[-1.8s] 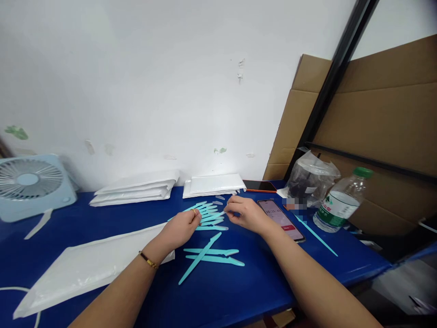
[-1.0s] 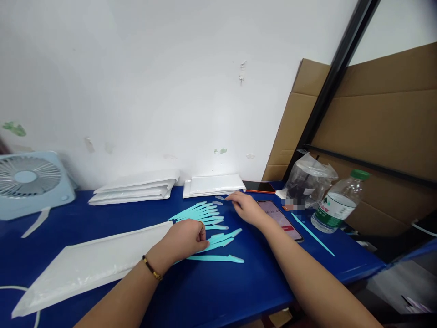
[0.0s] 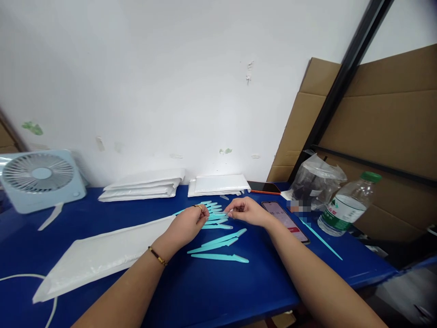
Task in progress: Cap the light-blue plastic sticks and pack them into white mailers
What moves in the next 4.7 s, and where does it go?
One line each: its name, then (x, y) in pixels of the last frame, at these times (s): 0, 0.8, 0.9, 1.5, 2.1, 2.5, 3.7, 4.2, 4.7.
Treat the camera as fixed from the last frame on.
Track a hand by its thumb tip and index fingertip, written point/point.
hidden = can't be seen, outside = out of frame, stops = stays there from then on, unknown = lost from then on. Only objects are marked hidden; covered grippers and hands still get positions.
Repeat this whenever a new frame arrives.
light-blue plastic stick: (213, 246) (219, 240) (217, 235) (205, 207) (205, 207) (214, 215) hidden hidden hidden
left hand: (207, 216)/(207, 220) (218, 245)/(215, 241) (214, 238)/(213, 240) (205, 211)/(205, 215) (205, 210)/(205, 215) (210, 216)/(209, 221) (217, 239)/(213, 208) (213, 228)/(217, 220) (208, 231)/(209, 227)
right hand: (228, 215)/(225, 213) (235, 205)/(230, 204) (237, 205)/(231, 201) (234, 201)/(231, 202) (233, 202)/(230, 205) (226, 213)/(223, 214) (229, 228)/(232, 223) (224, 229)/(221, 221) (238, 262)/(217, 207)

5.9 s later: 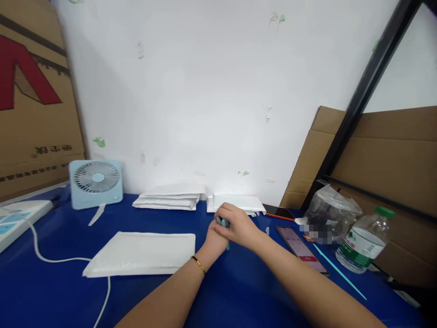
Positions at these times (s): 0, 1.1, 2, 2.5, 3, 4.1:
white padded mailer: (145, 253) (145, 253) (202, 257) (213, 289) (211, 283) (229, 238)
bunch of light-blue plastic sticks: (224, 228) (259, 268) (300, 271) (298, 289) (297, 291) (254, 212)
right hand: (216, 225)/(218, 222) (270, 292)/(267, 285) (294, 293)/(305, 290) (305, 323)/(305, 309) (313, 315)/(310, 305) (238, 208)/(253, 206)

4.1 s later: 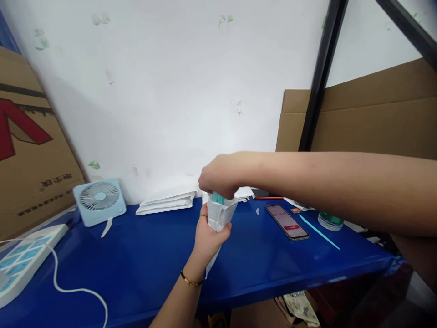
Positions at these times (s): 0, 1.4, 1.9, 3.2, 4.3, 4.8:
white padded mailer: (217, 223) (212, 251) (177, 188) (170, 188) stops
white padded mailer: (244, 191) (244, 191) (244, 191) (219, 231) (191, 194) hidden
bunch of light-blue plastic sticks: hidden hidden hidden hidden (241, 232) (229, 224)
left hand: (230, 224)/(216, 203) (221, 285)/(227, 272) (176, 260)/(171, 247) (204, 221)/(226, 217) (210, 194)/(197, 186) unknown
right hand: (207, 197)/(217, 194) (240, 281)/(233, 280) (173, 161)/(179, 164) (243, 227)/(228, 224) (234, 213)/(236, 221) (239, 207)/(244, 217)

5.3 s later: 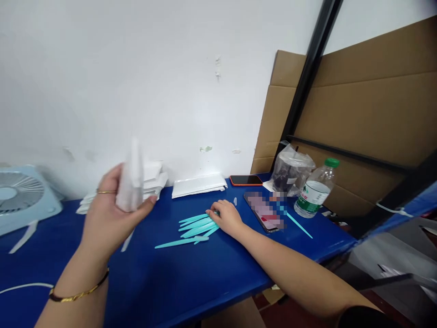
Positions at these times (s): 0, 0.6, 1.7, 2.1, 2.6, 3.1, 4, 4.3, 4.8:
right hand: (208, 210)/(213, 214) (237, 201)/(229, 199) (223, 205)/(220, 204) (236, 197)/(234, 198) (273, 205)/(272, 205) (206, 207)/(207, 205) (207, 215)/(209, 213) (214, 209)/(216, 206) (216, 213)/(218, 211)

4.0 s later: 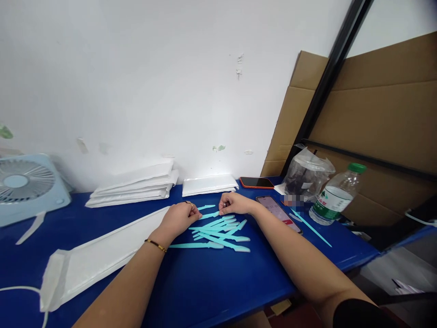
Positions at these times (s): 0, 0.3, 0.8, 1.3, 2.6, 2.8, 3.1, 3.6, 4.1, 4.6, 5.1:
left hand: (201, 216)/(196, 219) (197, 213)/(194, 213) (200, 218)/(195, 222) (211, 226)/(206, 229) (202, 220)/(198, 223) (207, 222)/(201, 223) (206, 226)/(200, 229) (217, 228)/(210, 230) (217, 233)/(211, 231) (207, 224)/(202, 224) (207, 227)/(202, 230)
right hand: (221, 216)/(222, 214) (228, 210)/(229, 207) (231, 214)/(231, 213) (229, 221)/(228, 220) (232, 216)/(231, 214) (232, 221)/(230, 216) (231, 223)/(230, 220) (239, 228)/(236, 224) (244, 236)/(239, 227) (239, 221)/(238, 215) (238, 229)/(237, 223)

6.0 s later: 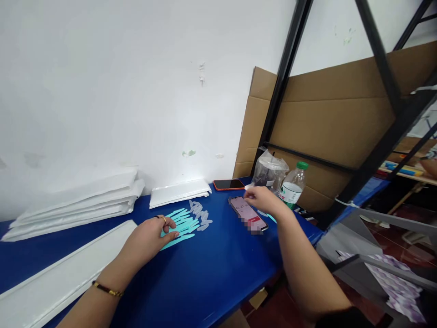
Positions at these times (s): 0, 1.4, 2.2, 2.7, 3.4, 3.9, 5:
light-blue plastic stick: (272, 218) (191, 213) (192, 201) (177, 222) hidden hidden hidden
left hand: (177, 232)/(174, 230) (175, 214)/(179, 216) (169, 211)/(175, 213) (173, 213)/(178, 222) (177, 255)/(180, 254) (167, 249)/(167, 250) (183, 251)/(184, 244)
right hand: (245, 201)/(245, 202) (189, 205)/(192, 205) (195, 205)/(183, 204) (187, 219)/(182, 217) (204, 219)/(200, 214) (201, 238)/(203, 235) (204, 231)/(203, 230)

